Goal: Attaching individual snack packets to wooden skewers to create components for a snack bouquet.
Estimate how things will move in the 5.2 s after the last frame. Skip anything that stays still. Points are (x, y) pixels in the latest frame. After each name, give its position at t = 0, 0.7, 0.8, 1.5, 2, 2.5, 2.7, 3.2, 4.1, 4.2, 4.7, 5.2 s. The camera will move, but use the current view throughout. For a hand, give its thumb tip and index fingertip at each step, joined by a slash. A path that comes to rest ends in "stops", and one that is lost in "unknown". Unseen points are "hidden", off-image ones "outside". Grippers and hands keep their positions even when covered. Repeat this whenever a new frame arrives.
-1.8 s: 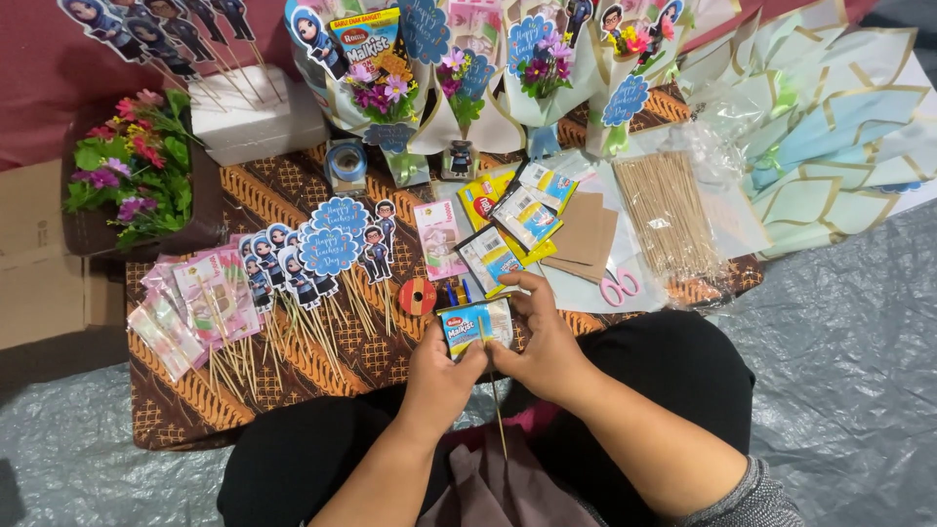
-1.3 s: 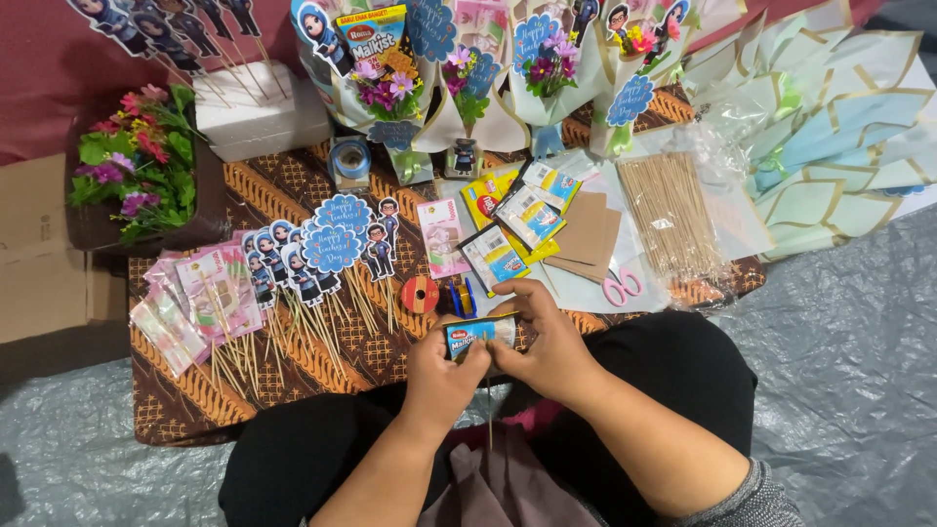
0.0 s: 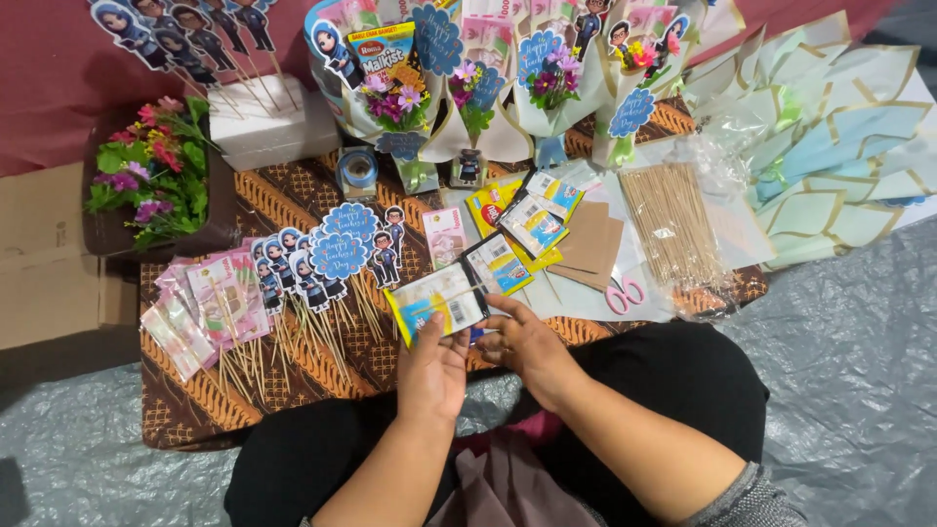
blue and yellow Malkist snack packet on a wooden skewer: (436, 305) (498, 348) (496, 348) (462, 287) (466, 291) (469, 290) (468, 289) (470, 288) (514, 324) (512, 323) (508, 325) (506, 327)
left hand: (438, 315)/(429, 306) (501, 358)/(495, 342) (501, 358)/(495, 341) (455, 289)/(460, 278) (460, 298)/(461, 283) (462, 296)/(464, 282) (463, 295)/(463, 282) (463, 294)/(465, 281) (512, 344)/(503, 307) (507, 338)/(501, 304) (492, 329)/(496, 299) (503, 336)/(499, 307)
right hand: (498, 321)/(489, 297) (513, 316)/(508, 319) (511, 315)/(505, 320) (470, 351)/(484, 340) (482, 336)/(482, 341) (490, 352)/(487, 358) (490, 352)/(488, 360) (487, 357)/(493, 365) (526, 318)/(515, 314) (523, 319)/(512, 314) (513, 322)/(504, 319) (511, 320)/(500, 317)

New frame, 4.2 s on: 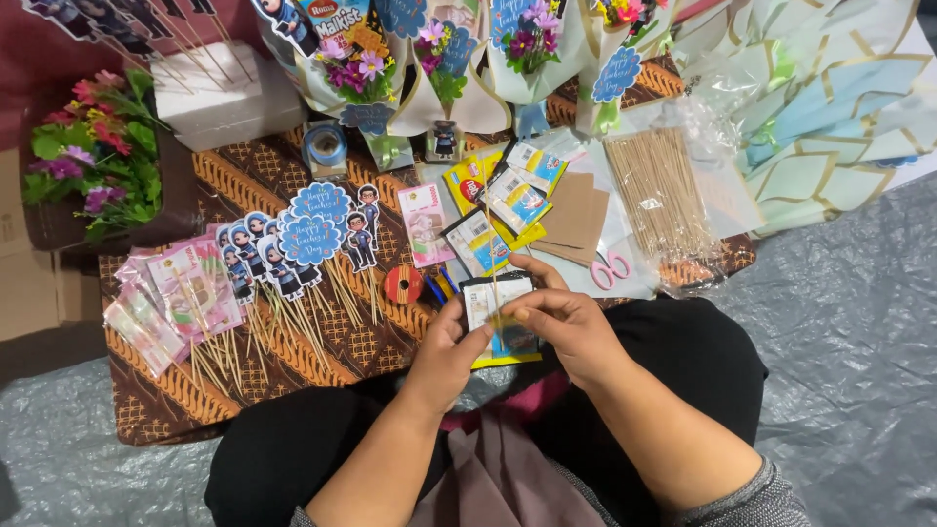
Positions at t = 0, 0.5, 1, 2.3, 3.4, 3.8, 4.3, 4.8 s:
blue and yellow Malkist snack packet on a wooden skewer: (501, 318) (496, 321) (494, 324) (490, 324) (494, 330) (493, 331) (492, 329) (484, 326)
left hand: (496, 333)/(489, 295) (480, 325)/(484, 290) (491, 333)/(486, 300) (493, 336)/(483, 302) (496, 339)/(487, 311) (497, 340)/(486, 310) (492, 336)/(485, 310) (479, 327)/(476, 312)
right hand: (512, 315)/(500, 311) (501, 319)/(490, 316) (499, 317)/(487, 314) (496, 317)/(487, 313) (499, 308)/(499, 307) (498, 308)/(500, 306) (490, 311)/(500, 277) (488, 340)/(487, 291)

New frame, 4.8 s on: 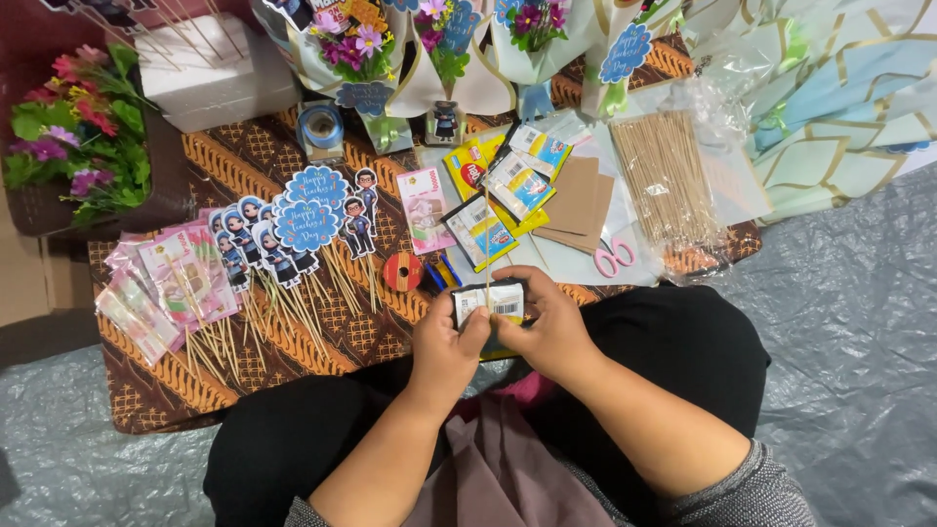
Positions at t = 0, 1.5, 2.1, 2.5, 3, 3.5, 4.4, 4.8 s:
blue and yellow Malkist snack packet on a wooden skewer: (489, 312) (496, 321) (476, 304) (385, 262) (450, 266) (453, 262) (456, 263) (446, 257)
left hand: (485, 313)/(481, 298) (496, 333)/(489, 308) (469, 312)/(456, 290) (387, 269)/(372, 253) (454, 267)/(442, 253) (458, 268)/(446, 252) (457, 268)/(446, 254) (451, 268)/(436, 251)
right hand: (494, 327)/(493, 276) (503, 323)/(505, 301) (483, 328)/(485, 292) (501, 300)/(502, 289) (470, 312)/(476, 314) (482, 329)/(480, 316) (478, 333)/(479, 325) (509, 325)/(504, 320)

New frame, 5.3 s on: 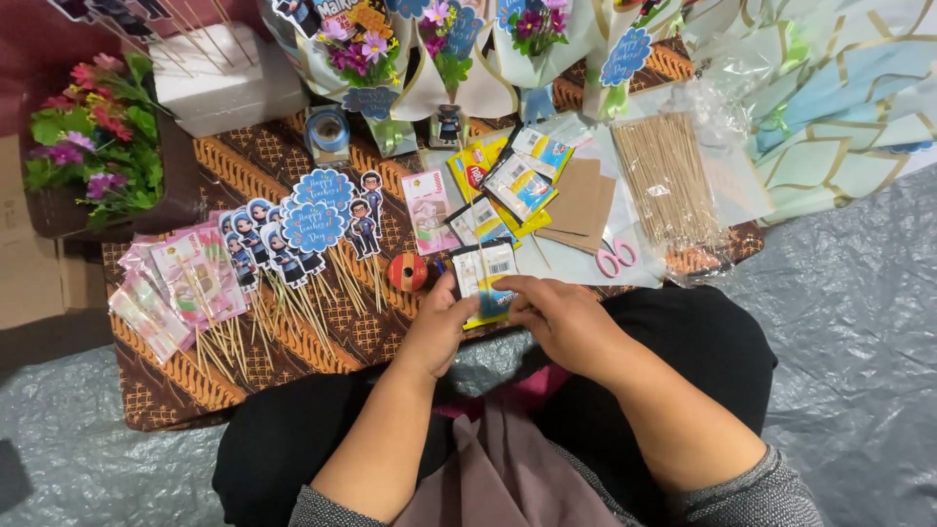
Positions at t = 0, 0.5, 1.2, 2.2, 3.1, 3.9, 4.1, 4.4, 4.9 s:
blue and yellow Malkist snack packet on a wooden skewer: (486, 284) (497, 291) (497, 286) (475, 267) (455, 249) (459, 249) (458, 249) (462, 247) (465, 256)
left hand: (479, 305)/(479, 269) (488, 316)/(489, 270) (499, 317)/(490, 272) (481, 295)/(464, 263) (457, 267)/(449, 244) (463, 267)/(451, 244) stops
right hand: (516, 311)/(496, 280) (514, 308)/(494, 271) (512, 308)/(491, 269) (493, 289)/(509, 241) (469, 316)/(477, 306) (487, 315)/(502, 308) (487, 318)/(502, 310) (489, 319)/(501, 308) (525, 296)/(524, 273)

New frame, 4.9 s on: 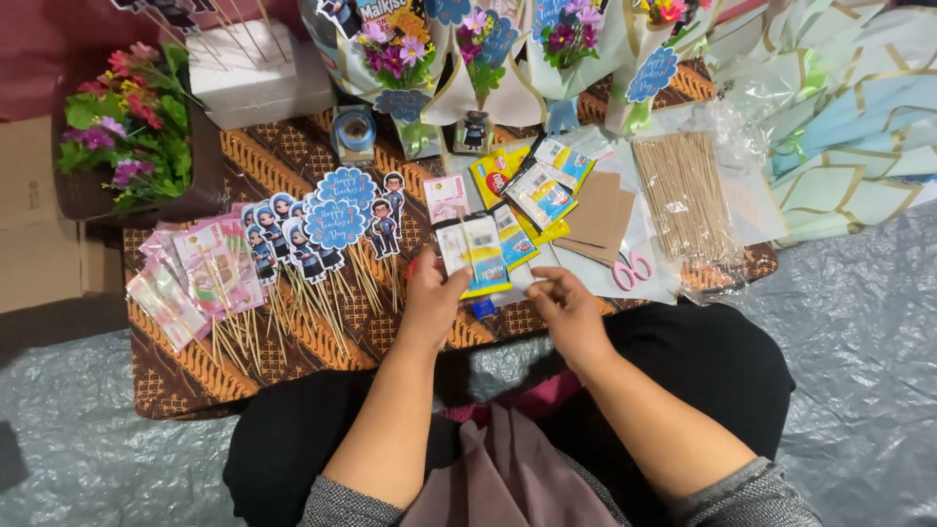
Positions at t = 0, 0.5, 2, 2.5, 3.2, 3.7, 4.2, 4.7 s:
blue and yellow Malkist snack packet on a wooden skewer: (473, 255) (505, 293) (499, 291) (498, 281) (505, 275) (475, 267) (457, 251) (474, 252)
left hand: (472, 270)/(458, 245) (499, 307)/(500, 274) (496, 291)/(501, 275) (500, 286)/(498, 267) (507, 288)/(492, 273) (468, 273)/(459, 260) (453, 254)/(448, 238) (467, 256)/(464, 243)
right hand: (531, 296)/(530, 274) (528, 301)/(524, 265) (516, 296)/(514, 260) (517, 299)/(518, 256) (519, 286)/(543, 252) (499, 296)/(530, 247) (474, 320)/(486, 295) (493, 313)/(490, 303)

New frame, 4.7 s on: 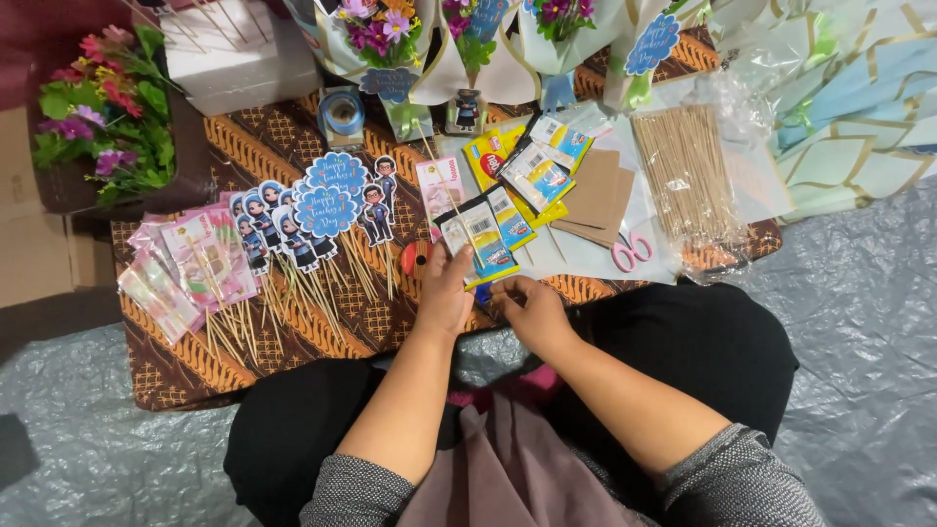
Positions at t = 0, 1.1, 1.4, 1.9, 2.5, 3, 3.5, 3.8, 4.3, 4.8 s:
blue and yellow Malkist snack packet on a wooden skewer: (477, 242) (475, 244) (487, 264) (522, 292) (522, 291) (518, 283) (516, 273) (506, 274) stops
left hand: (471, 246)/(467, 232) (470, 247)/(465, 235) (488, 260)/(479, 249) (522, 292)/(517, 262) (527, 282)/(519, 260) (521, 275)/(512, 255) (519, 274)/(511, 261) (505, 276)/(499, 272) (500, 275)/(496, 272) (499, 281)/(493, 255)
right hand: (498, 304)/(494, 293) (490, 313)/(500, 298) (539, 313)/(542, 283) (540, 283)/(554, 268) (538, 279)/(550, 266) (534, 282)/(544, 262) (528, 275)/(556, 252) (510, 281)/(534, 248) (509, 292)/(521, 259) (508, 293)/(517, 251)

